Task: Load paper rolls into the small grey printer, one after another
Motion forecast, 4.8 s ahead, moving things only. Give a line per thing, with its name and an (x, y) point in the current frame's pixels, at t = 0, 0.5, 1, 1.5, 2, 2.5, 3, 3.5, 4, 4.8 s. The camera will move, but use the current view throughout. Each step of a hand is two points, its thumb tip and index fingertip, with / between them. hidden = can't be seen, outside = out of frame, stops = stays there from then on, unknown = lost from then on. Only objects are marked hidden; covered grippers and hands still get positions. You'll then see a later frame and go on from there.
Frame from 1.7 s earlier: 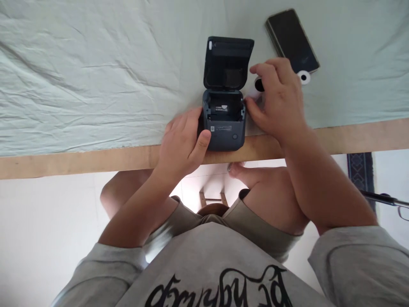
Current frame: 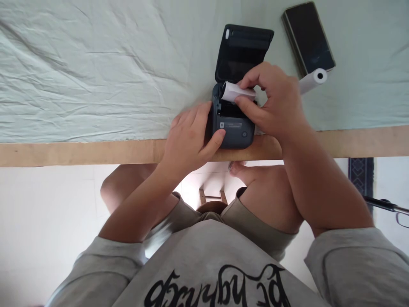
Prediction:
thin paper roll with wide black core: (238, 94) (232, 106) (233, 110) (234, 111) (238, 127) stops
left hand: (223, 130)/(216, 107) (224, 128)/(217, 107) (230, 125)/(218, 108) (226, 126)/(213, 107) (225, 130)/(214, 107) (223, 130)/(213, 107) (229, 135)/(225, 103) (228, 129)/(223, 103) (231, 141)/(218, 103) (235, 152)/(210, 104)
right hand: (238, 99)/(238, 95) (238, 110)/(236, 116) (234, 138)/(238, 137) (239, 135)/(246, 140) (255, 100)/(274, 45) (257, 93)/(259, 75) (240, 107)/(242, 87) (240, 105)/(234, 88) (251, 96)/(242, 84) (252, 111)/(246, 86)

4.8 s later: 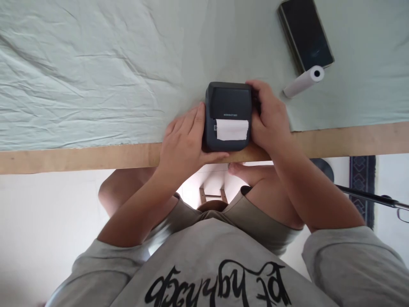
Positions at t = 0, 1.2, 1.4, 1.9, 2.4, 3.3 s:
thin paper roll with wide black core: (232, 130) (232, 130) (232, 130) (228, 112) (298, 71) (269, 91)
left hand: (231, 154)/(205, 106) (225, 143)/(208, 107) (225, 143)/(207, 106) (226, 145)/(207, 108) (229, 151)/(210, 108) (223, 150)/(209, 110)
right hand: (248, 112)/(241, 87) (253, 81)/(258, 78) (246, 84)/(253, 87) (235, 112)/(224, 98) (309, 59)/(282, 59) (258, 108)/(264, 83)

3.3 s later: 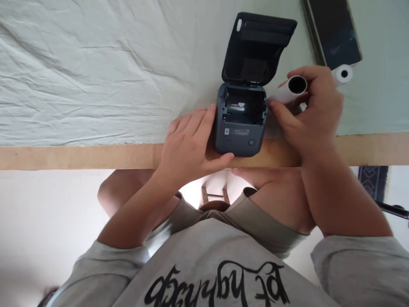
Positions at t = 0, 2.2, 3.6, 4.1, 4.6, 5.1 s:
thicker white paper roll with narrow core: (341, 76) (328, 78) (347, 14) (267, 79) (253, 91) (243, 102)
left hand: (232, 154)/(218, 110) (233, 153)/(226, 108) (237, 71)/(226, 41) (235, 63)/(229, 62) (231, 110)/(230, 94) (236, 117)/(231, 91)
right hand: (271, 109)/(283, 82) (311, 107)/(335, 52) (311, 58)/outside (260, 100)/(264, 80) (252, 103)/(251, 91) (251, 105)/(247, 106)

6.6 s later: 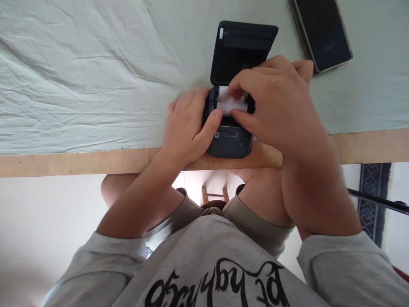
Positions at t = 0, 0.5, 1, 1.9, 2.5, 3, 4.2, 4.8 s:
thicker white paper roll with narrow core: (231, 103) (232, 105) (231, 107) (227, 117) (235, 136) stops
left hand: (224, 112)/(220, 97) (225, 111)/(222, 98) (224, 111)/(220, 97) (228, 125)/(221, 91) (226, 136)/(215, 70) (231, 136)/(234, 87) (229, 113)/(236, 90) (230, 117)/(233, 88)
right hand: (242, 108)/(230, 99) (237, 109)/(228, 106) (230, 108)/(228, 112) (231, 126)/(235, 137) (263, 86)/(282, 21) (272, 97)/(307, 134) (237, 119)/(262, 142) (253, 139)/(263, 132)

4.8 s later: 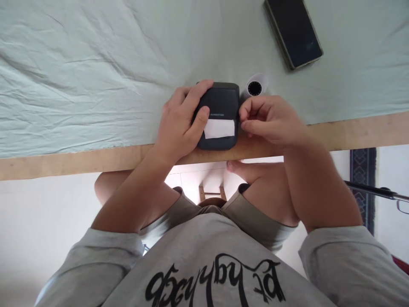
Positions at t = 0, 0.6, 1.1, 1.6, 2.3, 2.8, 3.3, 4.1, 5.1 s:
thicker white paper roll with narrow core: (219, 129) (219, 129) (219, 129) (219, 129) (219, 129) (219, 129) (219, 129) (214, 110) hidden
left hand: (211, 110)/(215, 84) (212, 110)/(216, 84) (213, 110)/(215, 84) (210, 113)/(205, 79) (221, 156)/(198, 100) (222, 155)/(201, 112) (205, 132)/(200, 107) (199, 132)/(198, 106) (198, 135)/(201, 106)
right hand: (236, 131)/(244, 123) (231, 130)/(247, 126) (232, 116)/(240, 127) (231, 111)/(242, 126) (234, 116)/(246, 133) (236, 120)/(243, 131) (240, 94)/(249, 115) (220, 106)/(212, 97) unknown

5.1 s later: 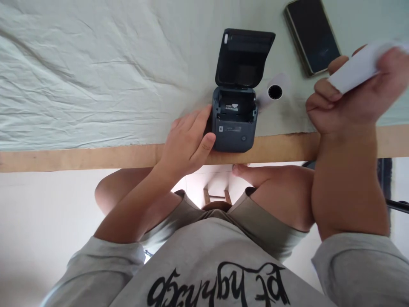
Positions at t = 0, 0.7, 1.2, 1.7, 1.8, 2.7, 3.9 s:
thin paper roll with wide black core: (271, 95) (271, 95) (271, 95) (268, 103) (269, 102) (270, 99) (294, 75)

